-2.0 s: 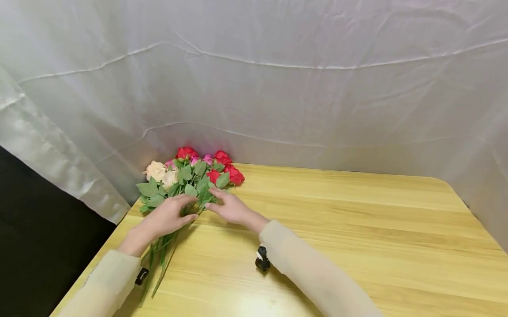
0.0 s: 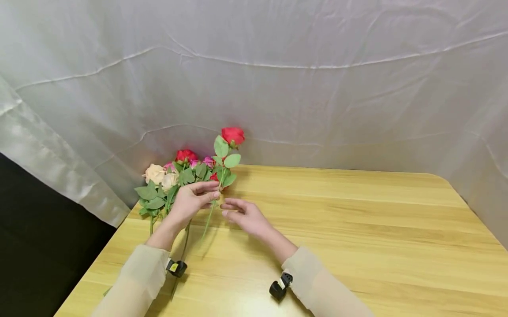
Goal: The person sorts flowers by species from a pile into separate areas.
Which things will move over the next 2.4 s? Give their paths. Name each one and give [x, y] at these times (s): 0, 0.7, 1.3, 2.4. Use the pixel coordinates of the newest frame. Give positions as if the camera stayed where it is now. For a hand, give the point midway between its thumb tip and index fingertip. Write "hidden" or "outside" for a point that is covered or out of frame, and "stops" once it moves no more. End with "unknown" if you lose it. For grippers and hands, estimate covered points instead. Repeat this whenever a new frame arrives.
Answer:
red rose: [221, 181] [257, 163] [280, 174] [406, 175]
left hand: [221, 188] [260, 171] [284, 183] [245, 187]
right hand: [225, 206] [259, 201] [287, 211] [399, 219]

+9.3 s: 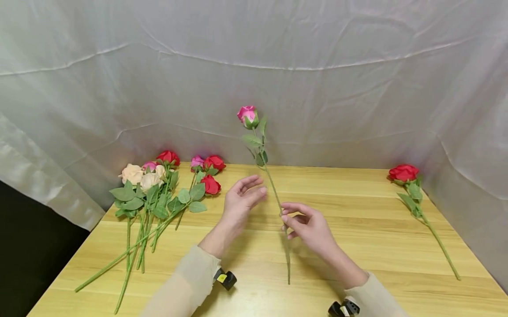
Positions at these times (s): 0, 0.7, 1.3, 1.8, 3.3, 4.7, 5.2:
long-stemmed pink rosebud: [275, 190] [317, 196] [359, 211] [369, 224] [367, 231] stops
long-stemmed red rose: [156, 230] [156, 230] [156, 230] [156, 230] [160, 229] [165, 209] [193, 190]
left hand: [262, 183] [220, 187] [176, 196] [156, 207] [164, 227] [169, 207] [196, 189]
right hand: [283, 213] [323, 216] [363, 224] [373, 234] [373, 240] [372, 211] [351, 192]

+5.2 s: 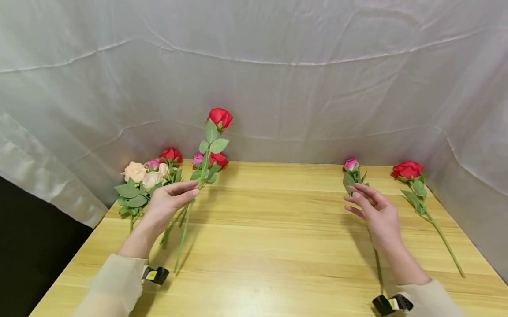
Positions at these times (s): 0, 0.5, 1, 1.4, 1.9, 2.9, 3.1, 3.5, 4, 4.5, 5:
long-stemmed red rose: [196, 188] [239, 176] [269, 180] [277, 190] [281, 197] [291, 198] [297, 200] [304, 208] [305, 214] stops
left hand: [199, 186] [240, 179] [270, 184] [278, 191] [283, 196] [278, 193] [262, 184] [227, 176] [201, 181] [197, 191] [195, 194]
right hand: [355, 190] [319, 184] [292, 181] [285, 179] [288, 178] [297, 177] [302, 177] [309, 183] [309, 191] [306, 195] [303, 197]

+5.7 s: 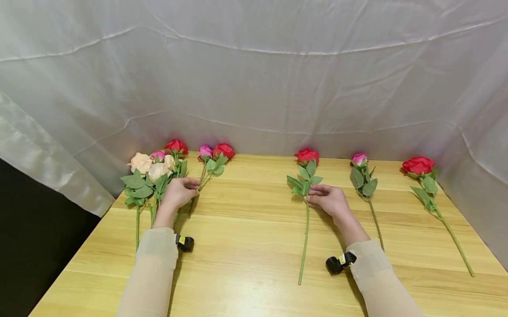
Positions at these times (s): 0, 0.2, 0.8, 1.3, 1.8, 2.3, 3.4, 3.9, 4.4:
red rose: [201, 186] [202, 185] [213, 171] [248, 172] [273, 182] [280, 185] [287, 179] [305, 174] [319, 188]
left hand: [201, 187] [201, 184] [214, 172] [249, 179] [273, 191] [280, 197] [280, 197] [258, 182] [215, 169]
right hand: [310, 192] [311, 189] [314, 168] [299, 169] [285, 177] [281, 181] [288, 178] [307, 168] [324, 176]

